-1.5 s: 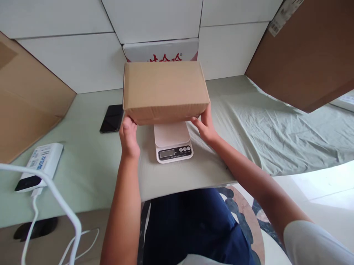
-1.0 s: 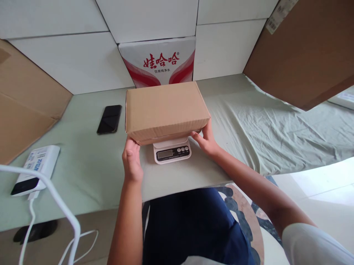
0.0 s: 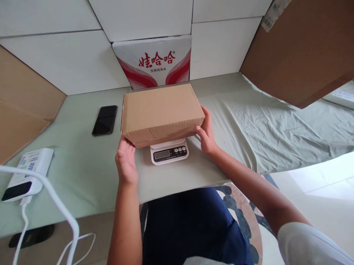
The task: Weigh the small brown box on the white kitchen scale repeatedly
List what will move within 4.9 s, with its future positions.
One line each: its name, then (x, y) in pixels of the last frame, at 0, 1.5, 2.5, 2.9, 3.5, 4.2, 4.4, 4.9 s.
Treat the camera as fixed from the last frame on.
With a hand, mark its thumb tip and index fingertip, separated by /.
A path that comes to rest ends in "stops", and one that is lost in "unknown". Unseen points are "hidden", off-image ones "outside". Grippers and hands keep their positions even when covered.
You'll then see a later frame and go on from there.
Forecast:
small brown cardboard box: (161, 115) (160, 95) (161, 84) (164, 113) (163, 116) (165, 115) (164, 108) (157, 90)
left hand: (118, 150)/(134, 130) (132, 106)/(140, 102) (116, 119)/(136, 106) (119, 155)/(137, 132) (122, 153)/(136, 132) (123, 152)/(136, 131) (110, 149)/(130, 123) (124, 101)/(137, 99)
right hand: (196, 128)/(198, 106) (178, 98)/(183, 87) (189, 111)/(195, 84) (192, 133)/(196, 108) (191, 133)/(195, 109) (192, 132)/(198, 107) (194, 127)/(200, 99) (175, 100)/(183, 82)

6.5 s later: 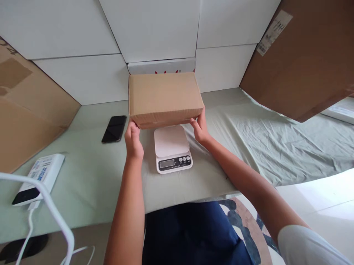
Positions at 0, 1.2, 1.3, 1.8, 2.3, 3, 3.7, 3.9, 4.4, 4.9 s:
small brown cardboard box: (165, 100) (169, 127) (168, 127) (168, 125) (166, 102) (165, 108) (166, 108) (165, 108) (167, 101) (168, 125)
left hand: (131, 130)/(142, 117) (135, 160)/(142, 140) (135, 160)/(142, 140) (127, 164)/(140, 139) (138, 115)/(145, 110) (136, 118)/(144, 113) (140, 119)/(147, 115) (140, 119)/(148, 115) (137, 132)/(143, 119) (133, 167)/(140, 144)
right hand: (192, 120)/(194, 99) (198, 142)/(200, 120) (198, 142)/(201, 120) (201, 139)/(202, 115) (185, 108)/(189, 93) (184, 112)/(187, 101) (183, 113)/(187, 100) (182, 115)/(187, 100) (192, 124)/(199, 98) (195, 146)/(202, 120)

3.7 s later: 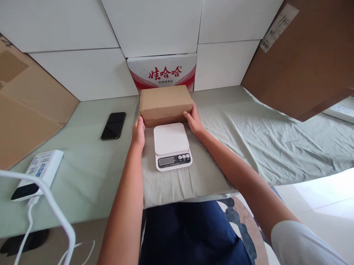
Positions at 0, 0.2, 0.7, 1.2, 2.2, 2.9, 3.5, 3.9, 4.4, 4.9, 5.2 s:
small brown cardboard box: (165, 105) (165, 105) (167, 98) (167, 123) (168, 125) (161, 89) (165, 104) (165, 105) (164, 101) (170, 126) (169, 126)
left hand: (139, 116)/(147, 112) (139, 116)/(147, 112) (136, 128)/(143, 116) (132, 164)/(139, 142) (132, 161)/(136, 139) (129, 107)/(133, 99) (138, 114)/(142, 110) (137, 114)/(144, 110) (129, 130)/(139, 116) (133, 162)/(142, 140) (134, 161)/(141, 139)
right hand: (183, 111)/(187, 98) (182, 112)/(187, 97) (192, 121)/(200, 96) (194, 144)/(202, 118) (199, 139)/(206, 116) (185, 102)/(192, 81) (186, 107)/(190, 99) (184, 109)/(185, 100) (189, 121)/(194, 100) (196, 142)/(200, 118) (196, 141)/(200, 117)

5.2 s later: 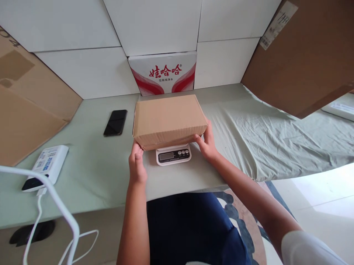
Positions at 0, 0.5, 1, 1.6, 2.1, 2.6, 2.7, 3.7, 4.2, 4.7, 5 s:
small brown cardboard box: (169, 122) (170, 122) (166, 89) (165, 103) (165, 103) (165, 97) (167, 106) (170, 121) (172, 107) (167, 99) (168, 103)
left hand: (136, 154)/(142, 134) (132, 155)/(138, 133) (130, 113)/(139, 102) (141, 112)/(147, 110) (130, 112)/(138, 107) (128, 124)/(142, 111) (128, 139)/(141, 121) (131, 154)/(140, 131) (127, 141)/(139, 117) (139, 111)/(147, 104) (136, 111)/(142, 105)
right hand: (194, 136)/(199, 113) (200, 134)/(206, 112) (193, 104)/(197, 83) (181, 107)/(186, 95) (186, 106)/(189, 95) (189, 117)/(196, 93) (192, 128)/(200, 102) (202, 132)/(207, 111) (203, 120)/(206, 97) (182, 107)/(188, 92) (186, 106)/(192, 93)

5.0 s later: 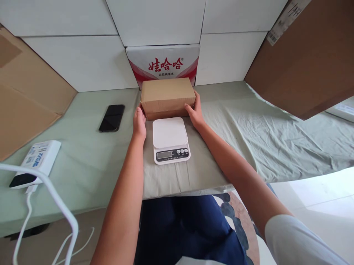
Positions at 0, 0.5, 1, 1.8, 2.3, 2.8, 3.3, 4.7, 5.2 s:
small brown cardboard box: (168, 99) (168, 99) (170, 91) (168, 118) (168, 118) (163, 78) (165, 98) (166, 104) (169, 118)
right hand: (186, 103)/(193, 89) (192, 103)/(195, 91) (193, 113)/(200, 91) (196, 133)/(201, 112) (199, 132)/(205, 110) (199, 99)/(200, 75) (190, 99)/(190, 91) (195, 126)/(202, 103) (197, 134)/(202, 114)

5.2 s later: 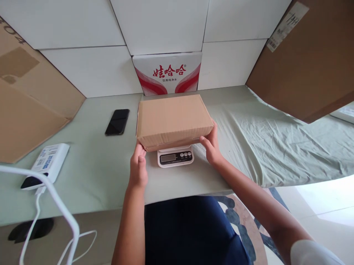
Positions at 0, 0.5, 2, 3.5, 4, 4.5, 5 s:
small brown cardboard box: (173, 122) (173, 122) (169, 102) (170, 101) (177, 104) (175, 123) (174, 123)
left hand: (140, 157)/(146, 134) (139, 155)/(146, 134) (145, 111)/(151, 108) (145, 112)/(151, 109) (147, 135)/(151, 115) (143, 156)/(145, 134) (134, 157)/(133, 133)
right hand: (200, 137)/(205, 118) (200, 136)/(205, 118) (187, 106)/(191, 95) (187, 107)/(191, 96) (199, 125)/(207, 104) (198, 138)/(205, 117) (226, 126)/(229, 111)

